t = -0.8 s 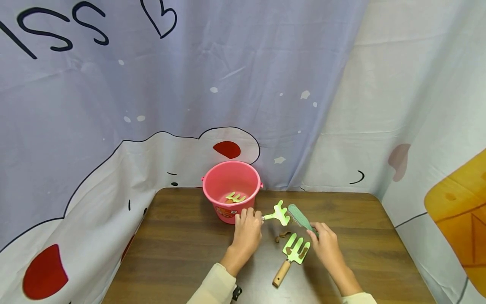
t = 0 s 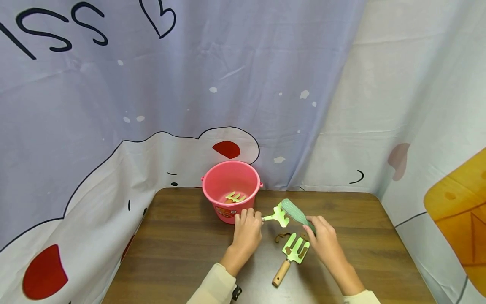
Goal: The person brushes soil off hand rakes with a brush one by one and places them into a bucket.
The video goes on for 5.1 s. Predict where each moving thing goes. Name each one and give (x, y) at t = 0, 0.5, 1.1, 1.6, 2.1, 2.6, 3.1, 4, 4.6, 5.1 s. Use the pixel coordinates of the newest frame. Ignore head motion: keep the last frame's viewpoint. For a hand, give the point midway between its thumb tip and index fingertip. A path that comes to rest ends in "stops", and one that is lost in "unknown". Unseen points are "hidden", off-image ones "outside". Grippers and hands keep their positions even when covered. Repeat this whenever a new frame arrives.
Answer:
green cleaning brush: (298, 216) (291, 214) (299, 215) (309, 221) (311, 220) (307, 217) (303, 217) (289, 217) (291, 218) (299, 217)
right hand: (303, 221) (297, 219) (306, 220) (315, 226) (316, 225) (313, 223) (310, 223) (294, 224) (293, 225) (304, 225)

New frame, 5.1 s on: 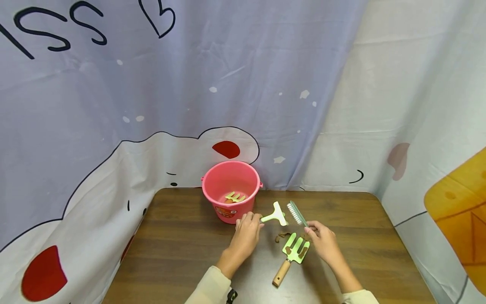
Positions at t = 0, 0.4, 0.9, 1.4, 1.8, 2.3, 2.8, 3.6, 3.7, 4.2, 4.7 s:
green cleaning brush: (299, 217) (294, 217) (294, 224) (308, 223) (319, 222) (329, 224) (333, 229) (331, 229) (331, 230) (329, 232) (329, 233)
small light green hand rake: (273, 216) (274, 216) (274, 216) (262, 204) (251, 195) (236, 187) (227, 180) (230, 187) (230, 187) (233, 192) (233, 191)
left hand: (262, 221) (264, 221) (263, 220) (250, 211) (239, 202) (225, 195) (221, 193) (227, 196) stops
right hand: (304, 225) (299, 224) (299, 232) (313, 231) (323, 231) (334, 231) (338, 236) (336, 238) stops

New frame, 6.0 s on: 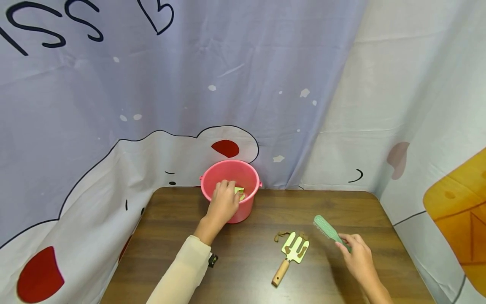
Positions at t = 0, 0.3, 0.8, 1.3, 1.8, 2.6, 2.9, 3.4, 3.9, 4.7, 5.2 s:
green cleaning brush: (330, 231) (330, 230) (332, 230) (333, 230) (330, 231) (329, 231) (328, 232) (328, 235) (326, 236) (322, 234) (313, 228)
light green garden fork with wooden handle: (290, 257) (290, 257) (290, 257) (290, 257) (290, 257) (287, 254) (283, 252) (280, 248) (279, 246) (271, 233) (267, 223)
left hand: (237, 189) (243, 192) (256, 209) (270, 231) (281, 249) (277, 259) (273, 255) (270, 248) (271, 247) (265, 234) (257, 225)
right hand: (335, 238) (336, 238) (338, 238) (338, 237) (336, 239) (335, 237) (334, 239) (333, 242) (333, 243) (329, 241) (319, 235)

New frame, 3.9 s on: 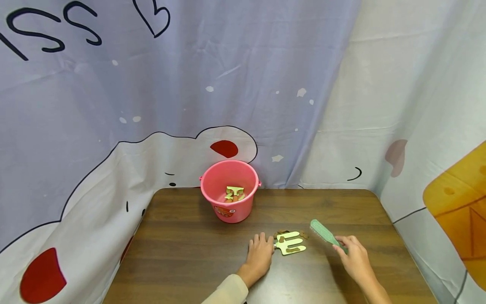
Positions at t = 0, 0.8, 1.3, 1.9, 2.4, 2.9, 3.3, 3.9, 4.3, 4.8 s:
green cleaning brush: (326, 234) (322, 232) (312, 227) (290, 218) (282, 218) (283, 217) (285, 216) (300, 214) (293, 211) (282, 218)
light green garden fork with wooden handle: (279, 245) (271, 232) (267, 222) (268, 217) (268, 215) (268, 215) (267, 214) (265, 214) (268, 217) (270, 218)
left hand: (271, 246) (265, 233) (257, 225) (257, 219) (259, 217) (258, 217) (258, 216) (255, 217) (257, 219) (259, 219)
right hand: (332, 241) (328, 239) (318, 233) (296, 224) (287, 223) (288, 222) (291, 222) (304, 219) (298, 218) (288, 222)

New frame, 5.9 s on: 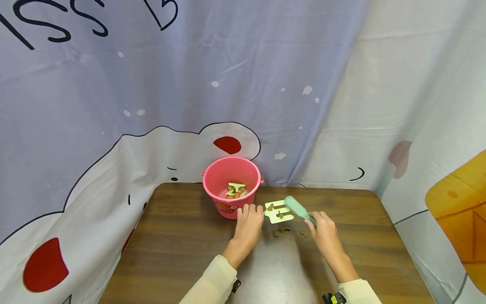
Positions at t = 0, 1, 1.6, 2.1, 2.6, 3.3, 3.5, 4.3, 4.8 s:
green cleaning brush: (300, 211) (284, 216) (287, 214) (302, 211) (283, 218) (292, 217) (298, 216) (294, 214) (287, 217)
right hand: (305, 216) (291, 222) (295, 221) (306, 217) (291, 225) (298, 223) (302, 222) (300, 221) (293, 224)

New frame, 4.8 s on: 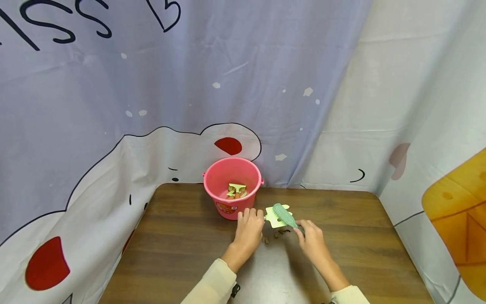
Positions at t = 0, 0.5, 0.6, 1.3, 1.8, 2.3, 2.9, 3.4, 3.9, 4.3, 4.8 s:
green cleaning brush: (287, 218) (301, 217) (305, 219) (308, 219) (308, 216) (307, 214) (294, 215) (283, 218) (290, 217) (297, 219) (306, 220)
right hand: (294, 224) (306, 224) (309, 224) (313, 225) (314, 223) (313, 221) (300, 223) (290, 225) (295, 224) (302, 226) (311, 227)

